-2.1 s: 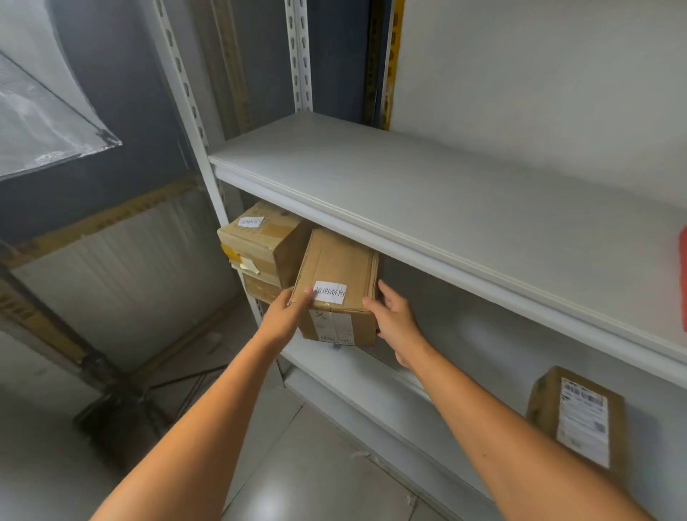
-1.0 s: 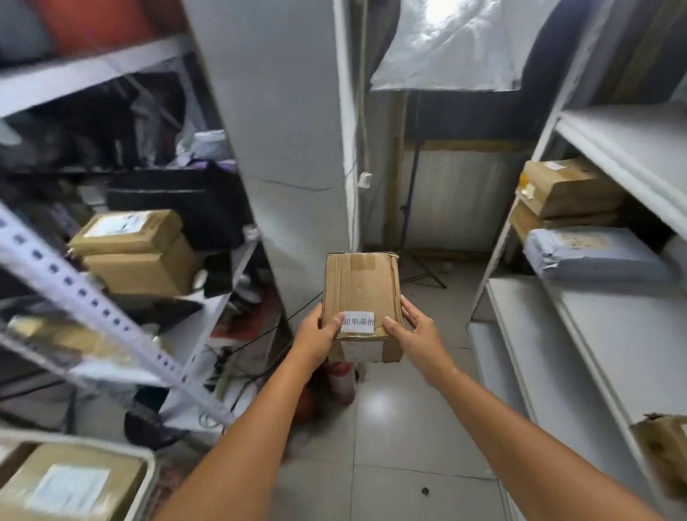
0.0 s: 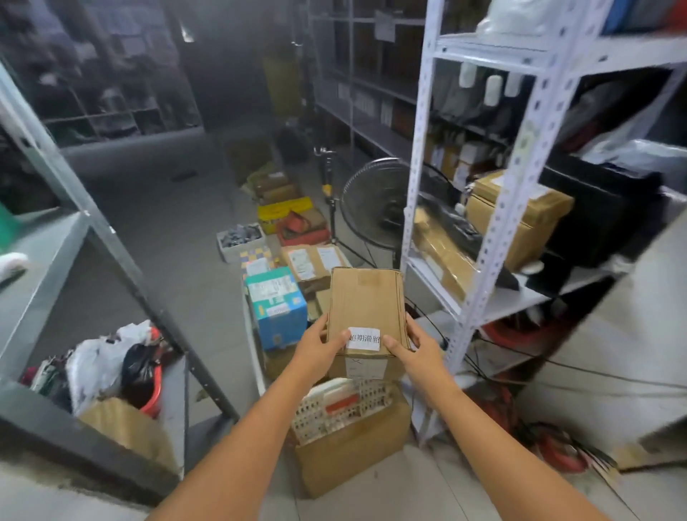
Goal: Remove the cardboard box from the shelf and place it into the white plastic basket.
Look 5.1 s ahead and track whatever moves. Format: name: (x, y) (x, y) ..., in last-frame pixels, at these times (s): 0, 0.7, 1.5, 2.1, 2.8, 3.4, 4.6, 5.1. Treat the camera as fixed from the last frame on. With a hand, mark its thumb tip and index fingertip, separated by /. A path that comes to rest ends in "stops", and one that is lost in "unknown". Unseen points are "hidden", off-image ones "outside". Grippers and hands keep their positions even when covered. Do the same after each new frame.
plain brown cardboard box with barcode sticker: (366, 319) (313, 229) (301, 243) stops
left hand: (349, 329)/(335, 307) (305, 227)/(296, 220) (295, 238)/(280, 231) (289, 233)/(282, 231) (345, 251)/(342, 242) outside outside outside
right hand: (381, 337)/(396, 308) (325, 224)/(328, 208) (311, 235)/(315, 226) (325, 228)/(330, 224) (408, 264)/(419, 259) outside outside outside

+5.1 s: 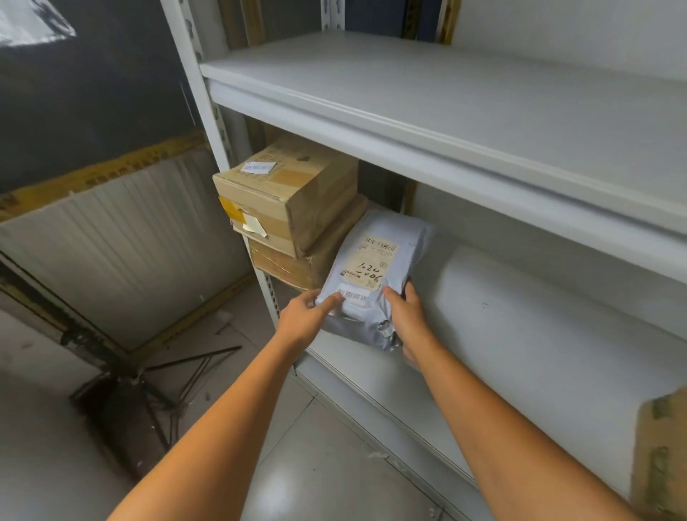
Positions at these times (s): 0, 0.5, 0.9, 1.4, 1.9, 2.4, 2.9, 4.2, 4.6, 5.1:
gray plastic mailer package: (372, 274) (398, 337) (338, 479) hidden hidden hidden hidden hidden hidden hidden
left hand: (339, 290)/(327, 290) (382, 372)/(384, 367) outside unknown
right hand: (385, 289)/(394, 273) (433, 368)/(425, 346) outside/(408, 515) unknown

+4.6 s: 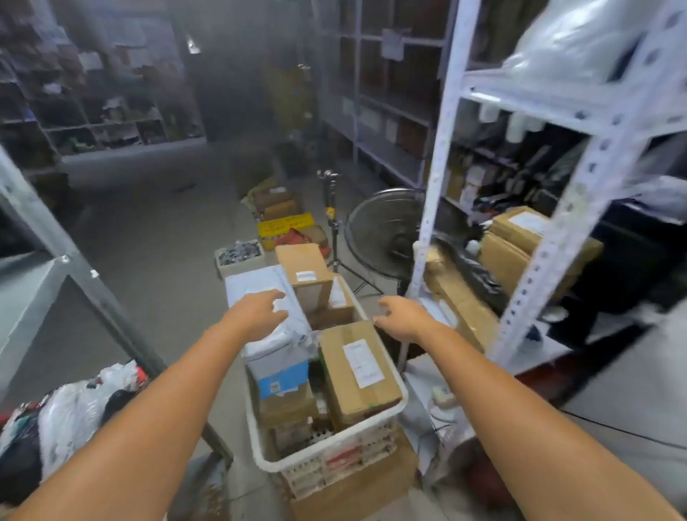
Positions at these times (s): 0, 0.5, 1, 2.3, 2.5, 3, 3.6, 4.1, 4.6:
printed cardboard box with yellow tape and torn label: hidden hidden hidden hidden hidden hidden outside outside (505, 488)
left hand: (285, 311)/(282, 294) (579, 381)/(570, 355) outside outside outside outside outside outside (484, 519)/(447, 460)
right hand: (374, 317)/(378, 300) outside outside unknown

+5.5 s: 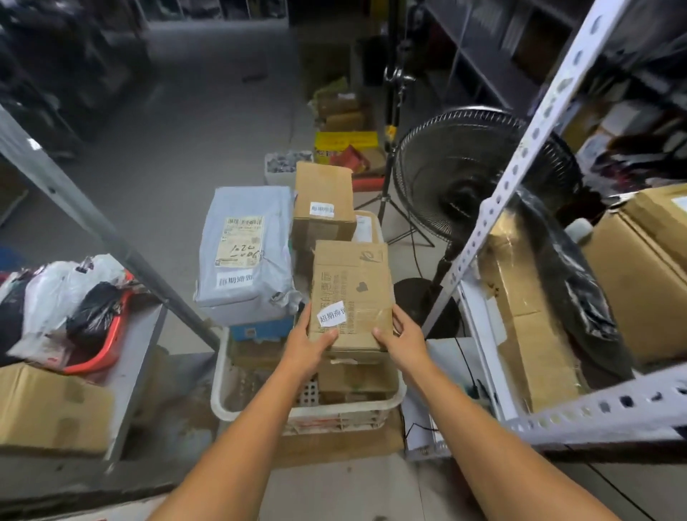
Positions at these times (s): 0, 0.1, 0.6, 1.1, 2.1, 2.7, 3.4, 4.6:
left hand: (339, 332)/(320, 298) (337, 331)/(314, 298) (325, 362)/(318, 336) (549, 507)/(549, 458) unknown
right hand: (374, 332)/(383, 303) (372, 331)/(381, 302) (400, 346)/(410, 335) outside unknown

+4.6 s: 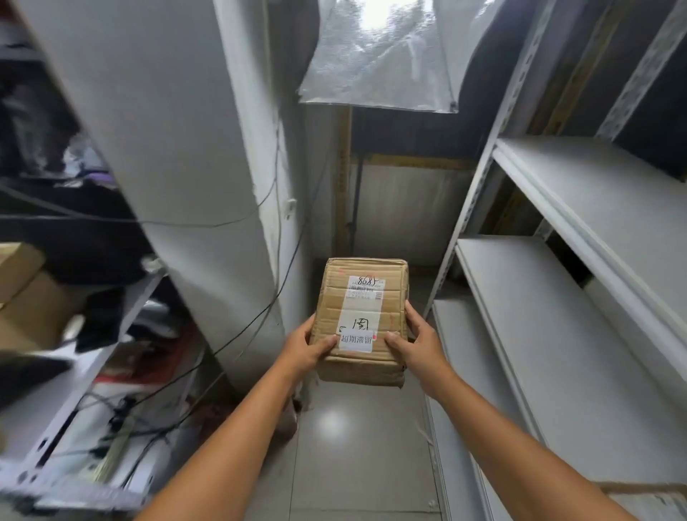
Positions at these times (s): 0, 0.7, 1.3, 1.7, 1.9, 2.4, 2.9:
taped cardboard box with handwritten label: (362, 319) outside outside outside outside outside outside
left hand: (339, 339)/(332, 315) outside outside outside outside outside outside
right hand: (385, 335)/(402, 300) outside/(139, 458) outside outside outside outside outside

